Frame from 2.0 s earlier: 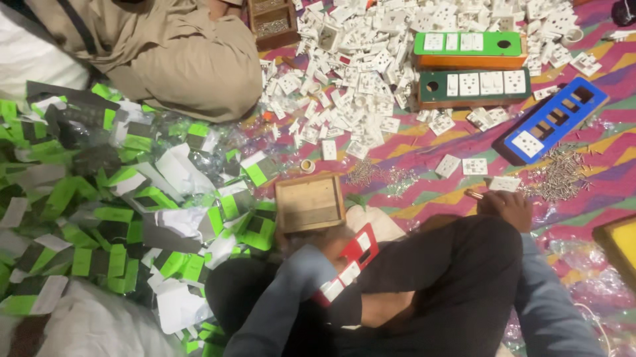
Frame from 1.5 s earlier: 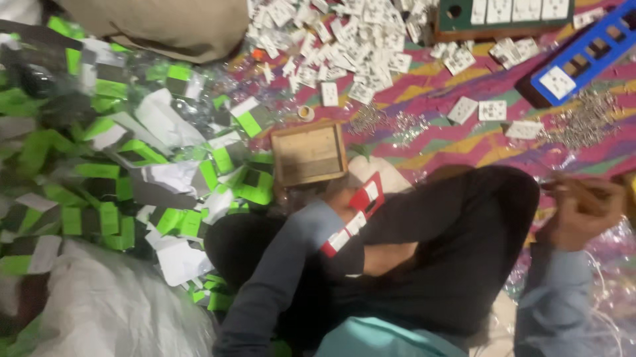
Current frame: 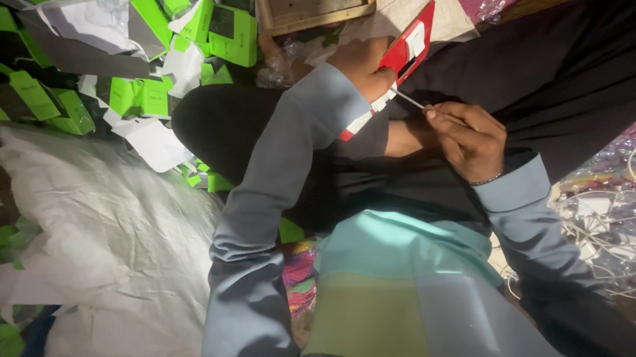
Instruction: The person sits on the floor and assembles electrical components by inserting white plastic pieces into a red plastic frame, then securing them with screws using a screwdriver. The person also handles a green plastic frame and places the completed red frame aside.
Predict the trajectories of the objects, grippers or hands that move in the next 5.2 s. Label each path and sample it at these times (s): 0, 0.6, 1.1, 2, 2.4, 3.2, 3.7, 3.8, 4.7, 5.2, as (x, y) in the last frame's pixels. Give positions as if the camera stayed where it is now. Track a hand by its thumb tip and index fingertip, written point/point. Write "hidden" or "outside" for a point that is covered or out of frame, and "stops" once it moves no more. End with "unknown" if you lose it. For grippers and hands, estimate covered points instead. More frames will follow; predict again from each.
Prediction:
red plastic switch plate with white inserts: (392, 69) (393, 71) (395, 70) (404, 60) (406, 57) (406, 57) (409, 58) (409, 59) (412, 59) (405, 67)
left hand: (389, 71)/(385, 65) (389, 69)/(389, 57) (394, 72)/(396, 56) (394, 73)/(393, 65) (396, 73)/(396, 61) (396, 74)/(397, 63) (399, 80)/(401, 65) stops
right hand: (433, 118)/(430, 111) (435, 118)/(429, 110) (436, 123)/(430, 109) (426, 113)/(432, 105) (423, 116)/(429, 105) (423, 110)/(426, 106) (421, 115)/(425, 106) (424, 111)/(428, 102) (420, 116)/(419, 103) (424, 120)/(425, 110)

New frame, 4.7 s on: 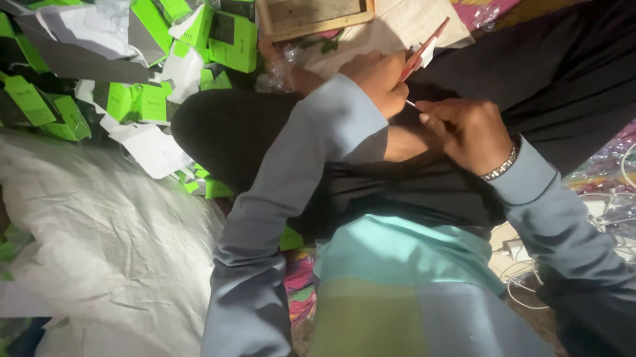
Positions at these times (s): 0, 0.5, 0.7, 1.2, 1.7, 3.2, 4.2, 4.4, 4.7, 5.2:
red plastic switch plate with white inserts: (412, 63) (406, 71) (407, 75) (408, 77) (406, 71) (412, 68) stops
left hand: (402, 87)/(398, 74) (404, 84)/(403, 74) (404, 85)/(404, 81) (406, 88)/(405, 84) (397, 95)/(394, 92) (403, 90)/(398, 83) (401, 87)/(400, 78) stops
right hand: (422, 118)/(420, 106) (426, 123)/(426, 112) (427, 117)/(418, 114) (425, 128)/(427, 115) (424, 129)/(430, 119) (423, 128)/(430, 117) (419, 123)/(420, 120) (419, 123)/(425, 117) (414, 125)/(422, 115) (419, 120)/(419, 114)

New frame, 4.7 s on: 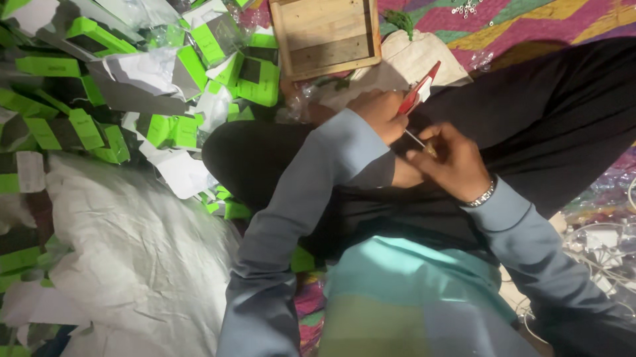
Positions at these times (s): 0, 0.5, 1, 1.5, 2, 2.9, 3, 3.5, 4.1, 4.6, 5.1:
right hand: (416, 152)/(424, 144) (420, 148)/(420, 143) (419, 146)/(419, 139) (429, 139)/(430, 138) (423, 145)/(421, 142) stops

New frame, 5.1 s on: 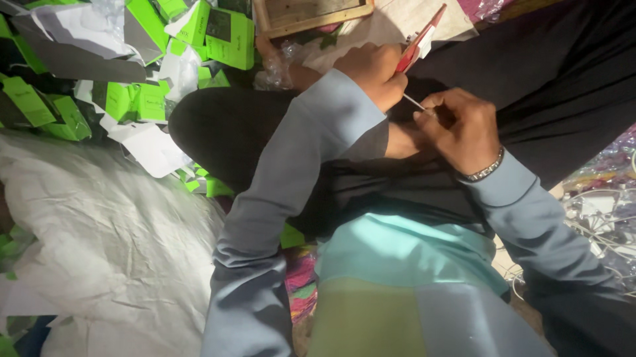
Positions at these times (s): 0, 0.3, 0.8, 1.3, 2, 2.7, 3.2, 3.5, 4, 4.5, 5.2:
red plastic switch plate with white inserts: (408, 57) (409, 57) (410, 56) (406, 57) (405, 55) (409, 56) (411, 59) (407, 61) (396, 74) (371, 111) (396, 129)
screwdriver with brown handle: (429, 113) (425, 124) (422, 119) (423, 120) (419, 113) (427, 124) (428, 124) (415, 134) (418, 117) hidden hidden
left hand: (402, 80)/(401, 71) (399, 79)/(396, 71) (405, 114)/(395, 88) (409, 128)/(401, 79) (397, 74)/(394, 68) (411, 99)/(396, 78) (407, 83)/(401, 68) (400, 79)/(392, 74) (393, 77)/(393, 76) (349, 95)/(356, 71) (420, 136)/(375, 71)
right hand: (421, 116)/(429, 109) (421, 112)/(413, 117) (418, 109)/(414, 118) (413, 121)/(411, 115) (415, 111)/(412, 106) (426, 108)/(413, 111) (420, 104)/(405, 102) (397, 114)/(395, 120) (412, 92)/(396, 106) outside outside

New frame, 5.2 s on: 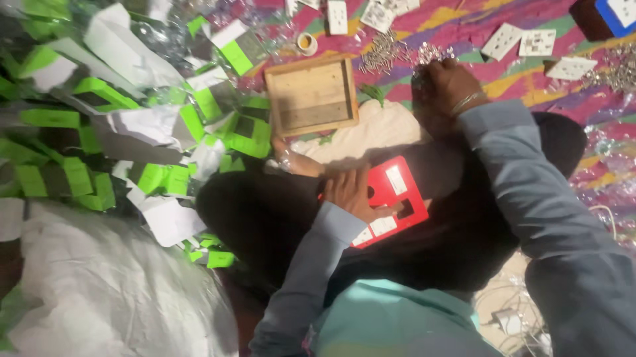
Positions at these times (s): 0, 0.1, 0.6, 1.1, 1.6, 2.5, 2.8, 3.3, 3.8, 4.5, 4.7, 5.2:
left hand: (400, 208)/(364, 162) (397, 214)/(363, 170) (379, 205)/(358, 166) unknown
right hand: (425, 86)/(428, 68) (424, 82)/(425, 73) (427, 73)/(432, 73) (424, 84)/(429, 77) (362, 165)/(365, 162) (355, 158)/(359, 155) (357, 158)/(360, 156) (356, 157)/(359, 156) (351, 161)/(353, 158) (352, 166)/(350, 161) (349, 169)/(349, 164) (349, 170)/(350, 162)

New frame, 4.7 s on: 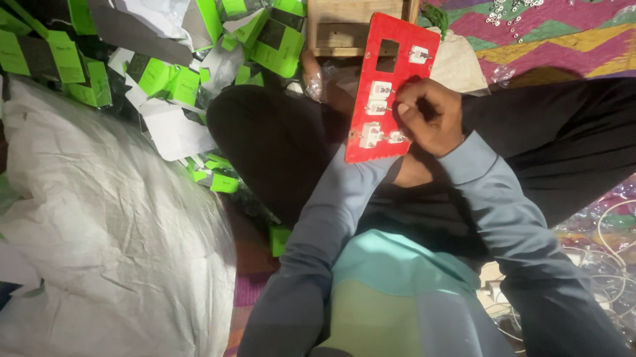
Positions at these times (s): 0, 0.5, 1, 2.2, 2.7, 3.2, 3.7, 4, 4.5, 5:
red plastic switch plate with white inserts: hidden hidden hidden (426, 99) (431, 103) (426, 110) (406, 85) (402, 82) (404, 82) (408, 86)
right hand: (402, 105)/(403, 99) (401, 107)/(403, 97) (386, 113)/(391, 101) outside unknown

